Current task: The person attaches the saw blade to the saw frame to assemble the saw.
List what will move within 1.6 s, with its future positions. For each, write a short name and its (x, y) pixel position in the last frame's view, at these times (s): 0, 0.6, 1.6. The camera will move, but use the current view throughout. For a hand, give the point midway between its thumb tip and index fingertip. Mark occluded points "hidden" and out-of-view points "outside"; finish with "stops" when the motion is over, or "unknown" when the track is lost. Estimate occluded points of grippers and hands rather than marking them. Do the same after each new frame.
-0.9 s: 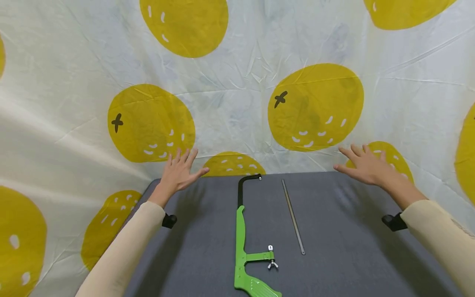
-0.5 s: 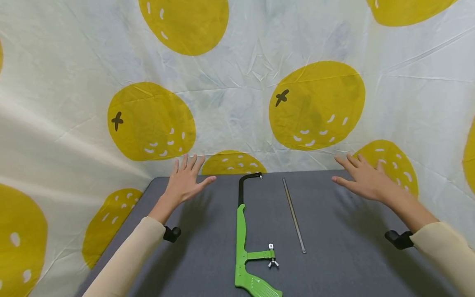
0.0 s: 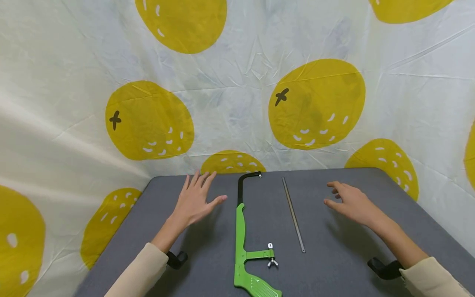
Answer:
left hand: (224, 185) (248, 217) (265, 262)
right hand: (330, 195) (308, 214) (299, 221)

